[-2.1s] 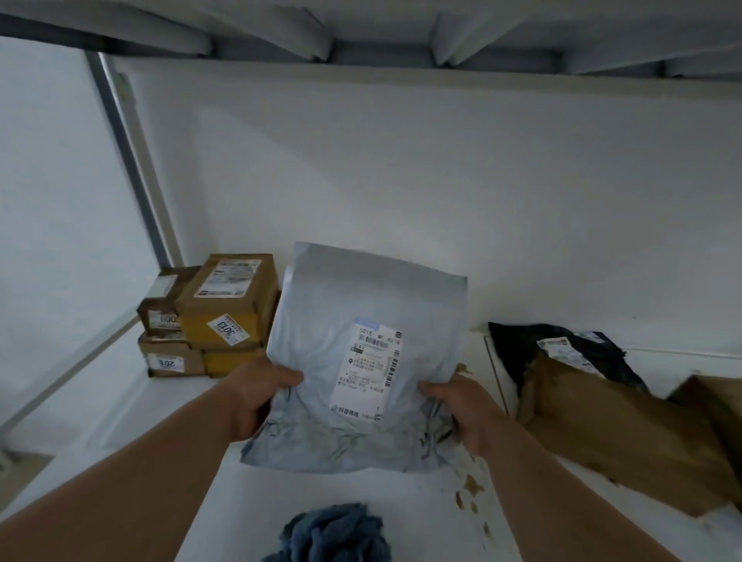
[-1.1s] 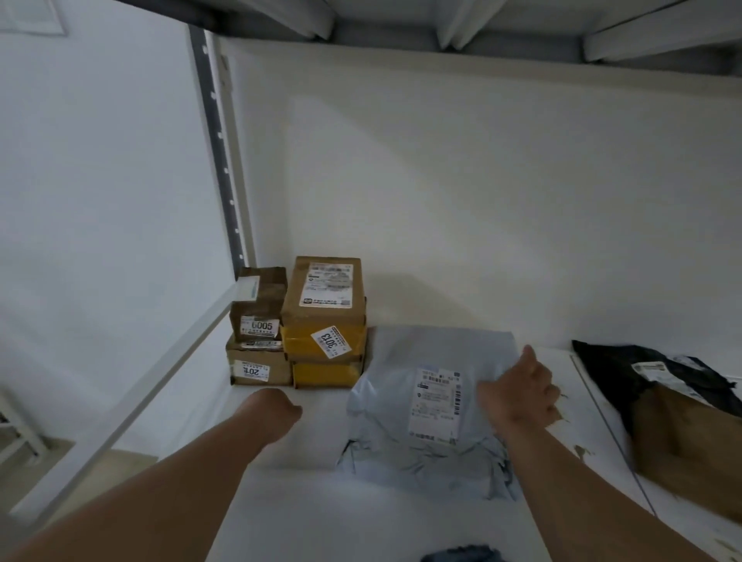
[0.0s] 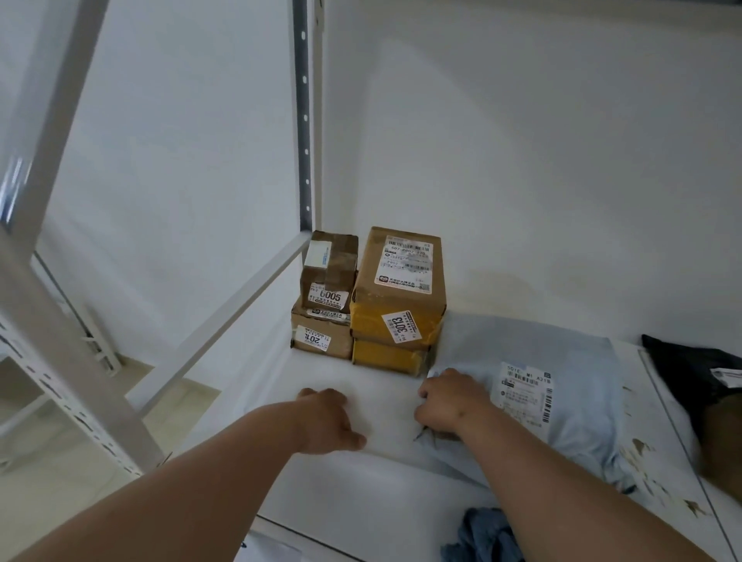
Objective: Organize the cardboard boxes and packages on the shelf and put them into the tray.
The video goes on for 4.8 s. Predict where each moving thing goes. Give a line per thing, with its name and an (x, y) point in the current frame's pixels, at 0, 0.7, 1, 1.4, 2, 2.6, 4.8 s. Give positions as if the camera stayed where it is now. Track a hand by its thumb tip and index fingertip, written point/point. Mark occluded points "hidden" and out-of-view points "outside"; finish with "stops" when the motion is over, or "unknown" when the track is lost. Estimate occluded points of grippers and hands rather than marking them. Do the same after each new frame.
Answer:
grey plastic mailer bag: (527, 400) (521, 422) (521, 422) (521, 422) (521, 422) (521, 422) (509, 388)
yellow-taped box labelled 3013: (400, 284) (406, 291) (400, 289) (388, 297) (494, 281) outside outside
flatter yellow-taped box: (391, 355) (391, 363) (384, 359) (376, 372) (463, 366) (663, 461) (741, 553)
small brown box labelled 6005: (329, 271) (329, 271) (326, 274) (311, 281) (392, 256) (592, 313) (650, 373)
small flat brown box with white labels: (321, 331) (321, 331) (320, 339) (306, 353) (381, 336) (558, 399) (627, 470)
left hand: (367, 434)/(349, 431) (266, 274)/(274, 295) (286, 276)/(319, 310) (280, 277)/(310, 312) (362, 249)/(394, 293) (571, 304)/(597, 359) (441, 348)/(444, 331)
right hand: (419, 410)/(425, 401) (462, 298)/(416, 311) (449, 291)/(405, 303) (437, 295)/(394, 305) (554, 290)/(500, 296) outside/(741, 395) (656, 480)/(646, 485)

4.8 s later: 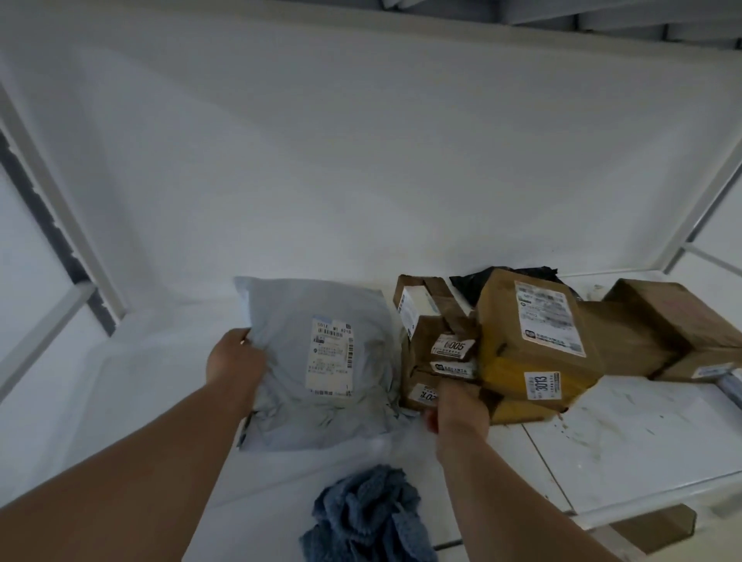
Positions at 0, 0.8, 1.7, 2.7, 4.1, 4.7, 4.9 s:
grey plastic mailer bag: (322, 364) (215, 398) (203, 413) (215, 467) stops
black plastic mailer bag: (504, 279) (504, 279) (504, 279) (504, 279) (535, 282) (636, 170) (585, 193)
small flat brown box with white labels: (438, 385) (413, 380) stops
left hand: (252, 354)/(257, 336) (154, 398)/(141, 372) (174, 400)/(173, 375) (572, 242)/(547, 234) (586, 315)/(567, 319) (642, 196)/(588, 220) (554, 218)/(528, 218)
right hand: (443, 385)/(438, 392) (282, 414)/(304, 397) (244, 385)/(288, 356) (595, 277)/(586, 281) (557, 278)/(555, 278) (660, 174)/(668, 162) (618, 190)/(611, 158)

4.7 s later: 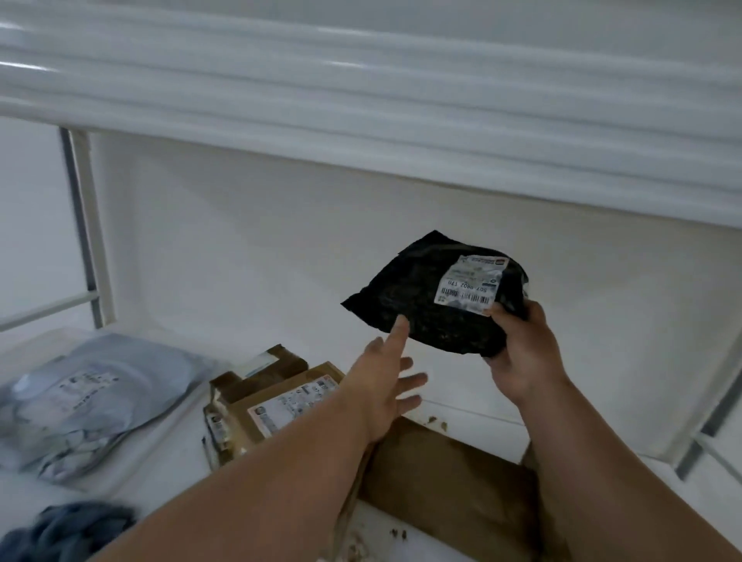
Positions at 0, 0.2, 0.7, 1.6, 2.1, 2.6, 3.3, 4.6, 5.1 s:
black plastic mailer bag: (443, 295) (345, 298) (54, 353) (61, 397) (76, 398) (89, 392) (66, 383) (53, 396) (53, 396)
yellow-taped box labelled 3013: (288, 408) (288, 408) (288, 408) (288, 408) (288, 408) (288, 408) (288, 408) (314, 439) (279, 358)
flatter yellow-taped box: (314, 523) (314, 523) (314, 523) (314, 523) (314, 523) (314, 523) (314, 523) (298, 532) (279, 452)
left hand: (406, 316)/(400, 334) (298, 311)/(297, 309) outside outside/(30, 325) (33, 371)/(45, 359) (53, 374)/(64, 347) (112, 349)/(118, 358) (266, 429)/(279, 456) (219, 340)/(255, 376)
right hand: (487, 308)/(498, 297) (372, 302)/(382, 274) (126, 301)/(116, 311) (95, 404)/(90, 401) (110, 403)/(160, 411) (136, 395)/(174, 366) (136, 386)/(155, 387) (355, 448)/(340, 463) (343, 392)/(309, 394)

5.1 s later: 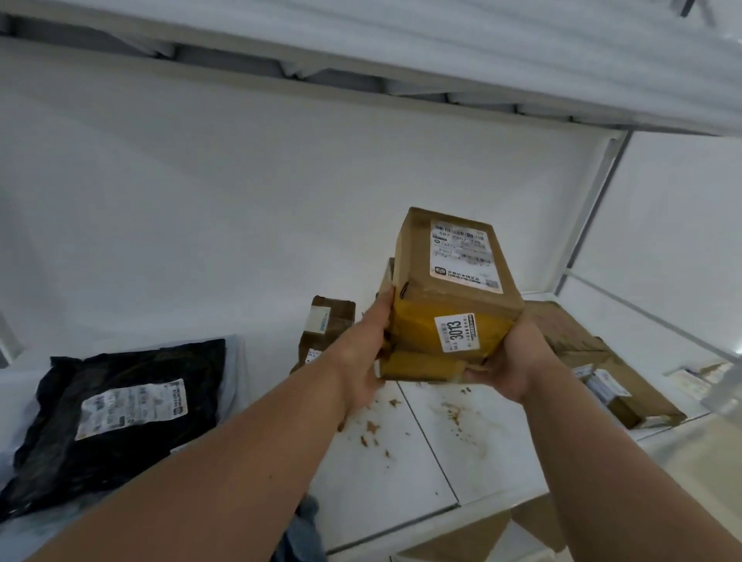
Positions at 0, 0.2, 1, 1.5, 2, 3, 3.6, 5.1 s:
yellow-taped box labelled 3013: (454, 282) (390, 247) (52, 296) (34, 329) (108, 287) (153, 356) (168, 349) (178, 355)
flatter yellow-taped box: (420, 363) (359, 340) (63, 394) (50, 418) (54, 381) (56, 378) (81, 368) (80, 375)
left hand: (393, 286)/(409, 308) (319, 251)/(347, 277) outside/(33, 330) outside/(3, 349) (13, 341)/(20, 361) (22, 374)/(24, 388) (67, 375)/(59, 378) (313, 327)/(318, 351)
right hand: (499, 290)/(460, 305) (453, 253)/(405, 277) (142, 271)/(110, 323) (110, 298)/(118, 326) (152, 277)/(154, 285) (181, 345)/(196, 342) (180, 345)/(227, 326) (350, 348)/(337, 361)

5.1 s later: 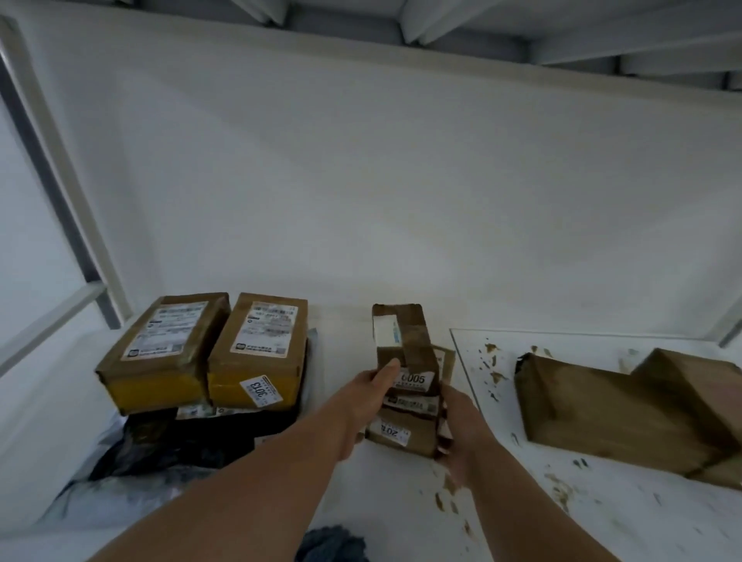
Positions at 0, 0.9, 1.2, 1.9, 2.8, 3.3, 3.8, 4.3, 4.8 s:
small brown box labelled 6005: (403, 345) (179, 243) outside outside (27, 315) (27, 321) (39, 345) (66, 344) (142, 325)
small flat brown box with white labels: (408, 417) (143, 320) (29, 291) outside outside outside outside outside outside
left hand: (398, 355)/(399, 382) (127, 261)/(153, 257) outside outside outside outside outside outside/(8, 357) (56, 317)/(83, 343)
right hand: (437, 383)/(418, 393) (242, 282)/(259, 294) (170, 266)/(196, 285) (33, 245)/(79, 271) (29, 373)/(80, 339) (41, 400)/(55, 362) (32, 425)/(30, 376) outside/(39, 494) (73, 452)/(89, 458)

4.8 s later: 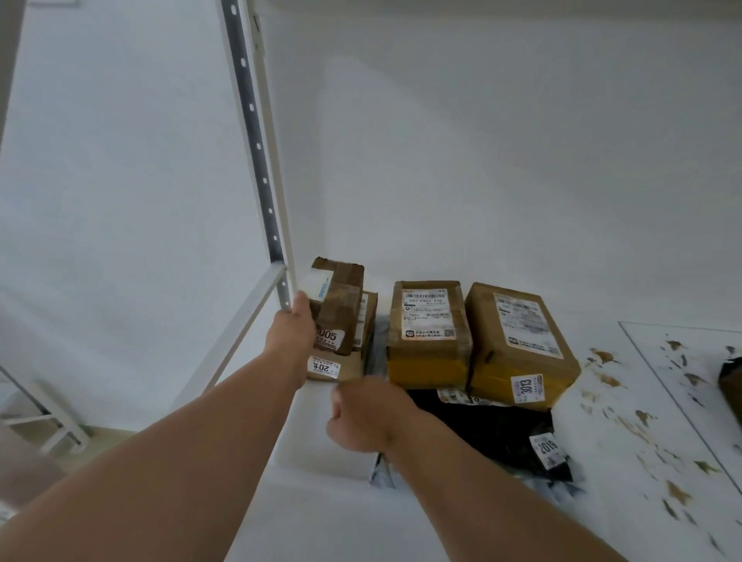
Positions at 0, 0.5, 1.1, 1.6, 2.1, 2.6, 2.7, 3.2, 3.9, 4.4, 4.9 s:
long stained box with blue-edged label: (733, 388) (733, 388) (733, 388) (733, 388) outside outside outside outside outside outside (558, 276)
brown box with red print: hidden outside outside outside outside outside outside outside outside outside (602, 306)
left hand: (299, 294)/(309, 318) (320, 287)/(294, 295) (700, 306)/(645, 303) outside outside outside/(725, 365) outside/(729, 347) outside outside/(739, 422) outside (559, 296)/(526, 297)
right hand: (334, 416)/(345, 422) (354, 371)/(358, 388) (727, 398)/(720, 412) outside outside outside outside outside outside outside outside/(703, 315)

